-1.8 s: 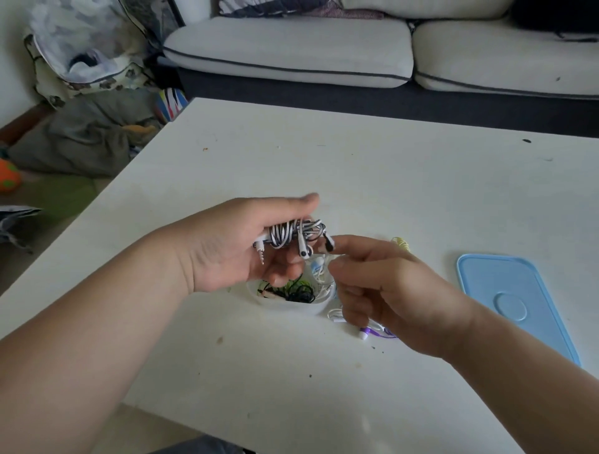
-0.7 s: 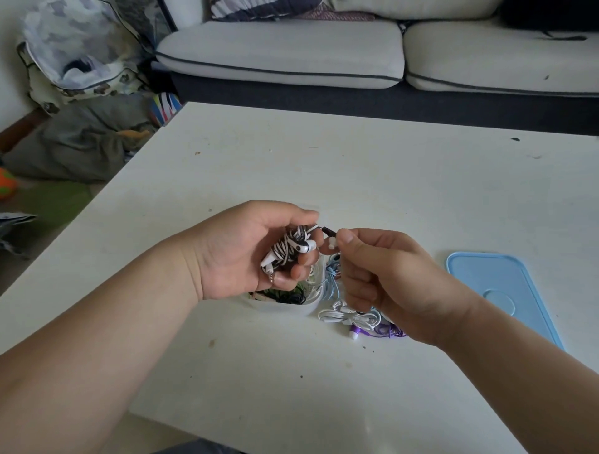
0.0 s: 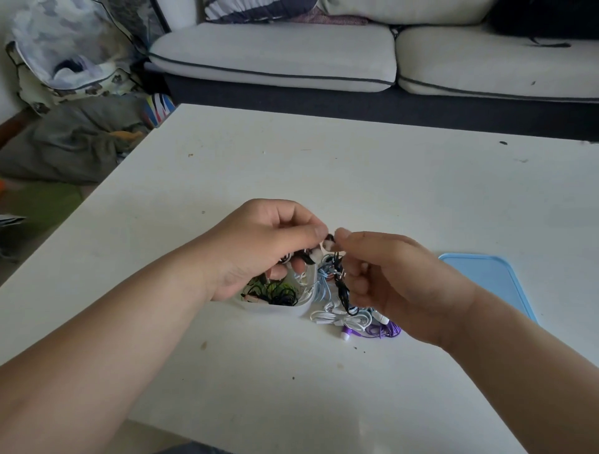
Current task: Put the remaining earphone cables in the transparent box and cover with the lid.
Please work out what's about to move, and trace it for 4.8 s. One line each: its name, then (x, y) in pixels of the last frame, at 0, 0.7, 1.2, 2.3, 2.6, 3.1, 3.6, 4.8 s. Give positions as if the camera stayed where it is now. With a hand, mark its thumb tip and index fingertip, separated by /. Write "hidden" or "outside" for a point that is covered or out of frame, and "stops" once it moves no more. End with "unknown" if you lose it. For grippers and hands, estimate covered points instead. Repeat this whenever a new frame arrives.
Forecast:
black-and-white coiled earphones: (301, 255) (323, 240) (351, 236) (372, 232) (377, 233) (384, 232) (384, 236) (370, 243)
left hand: (320, 233)/(321, 240) (347, 209)/(355, 206) (359, 204)/(372, 205) (380, 207)/(395, 197) (383, 210)/(396, 198) (388, 207)/(401, 197) (392, 209)/(404, 201) (373, 208)/(387, 203)
right hand: (331, 245)/(329, 260) (380, 211)/(363, 230) (392, 239)/(385, 225) (401, 220)/(393, 218) (403, 221)/(389, 219) (405, 216)/(407, 217) (403, 218)/(397, 225) (401, 218)/(392, 220)

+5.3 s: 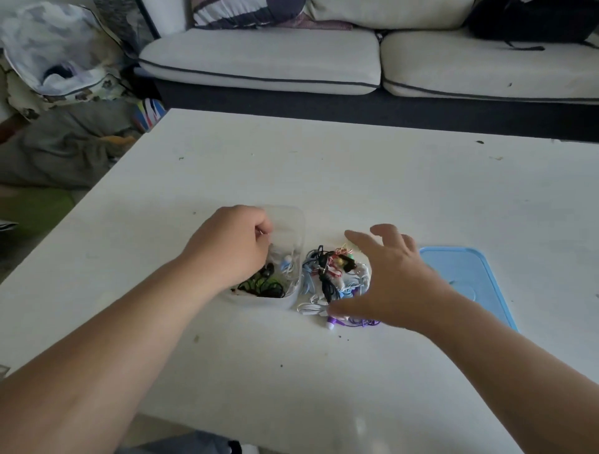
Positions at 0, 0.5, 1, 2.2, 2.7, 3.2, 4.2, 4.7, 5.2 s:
black-and-white coiled earphones: (291, 258) (252, 273) (252, 273) hidden hidden hidden hidden hidden hidden
bunch of multicolored earphones: (335, 283) (326, 285) (367, 254) (343, 263) (337, 267) (345, 269) (360, 269) (353, 292) (353, 292)
transparent plastic box: (270, 260) (262, 261) (292, 259) (327, 270) (334, 264) stops
blue plastic lid: (465, 284) (465, 284) (465, 284) (465, 284) (465, 284) (465, 284) (465, 284) (465, 284) (439, 294)
left hand: (263, 237)/(272, 237) (246, 238)/(246, 219) (258, 253)/(282, 234) (330, 259)/(330, 194) (311, 255)/(315, 248) (334, 287)/(348, 260) (328, 279)/(327, 234) (290, 258)/(294, 248) (299, 237)/(309, 231)
right hand: (328, 312)/(343, 235) (330, 327)/(326, 262) (373, 276)/(365, 250) (335, 238)/(355, 204) (357, 267)/(335, 215) (376, 234)/(329, 184) (415, 247)/(415, 227) (481, 291)/(493, 280) (478, 281)/(476, 276)

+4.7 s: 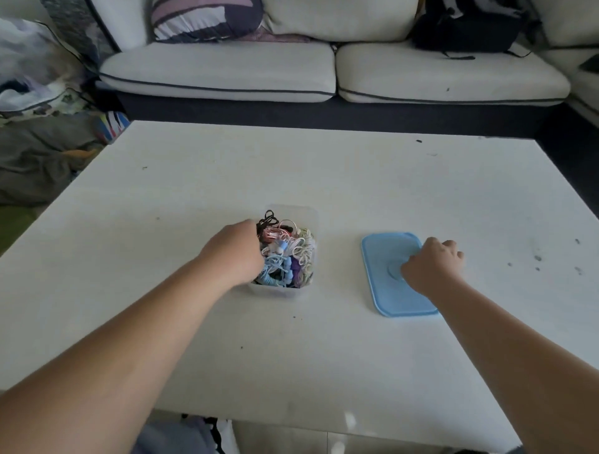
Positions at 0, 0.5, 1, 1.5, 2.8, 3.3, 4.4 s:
blue plastic lid: (398, 273) (377, 272) (355, 215) (272, 227) (286, 243) stops
left hand: (247, 251)/(251, 241) (251, 230)/(262, 224) (273, 230)/(274, 219) (254, 239)/(260, 207) (291, 261)/(273, 228) (293, 291)/(298, 242) (287, 261)/(292, 237)
right hand: (415, 268)/(426, 258) (410, 258)/(407, 254) (386, 174)/(387, 167) (291, 209)/(309, 181) (314, 228)/(311, 223) (313, 230)/(312, 227) (317, 220)/(320, 201)

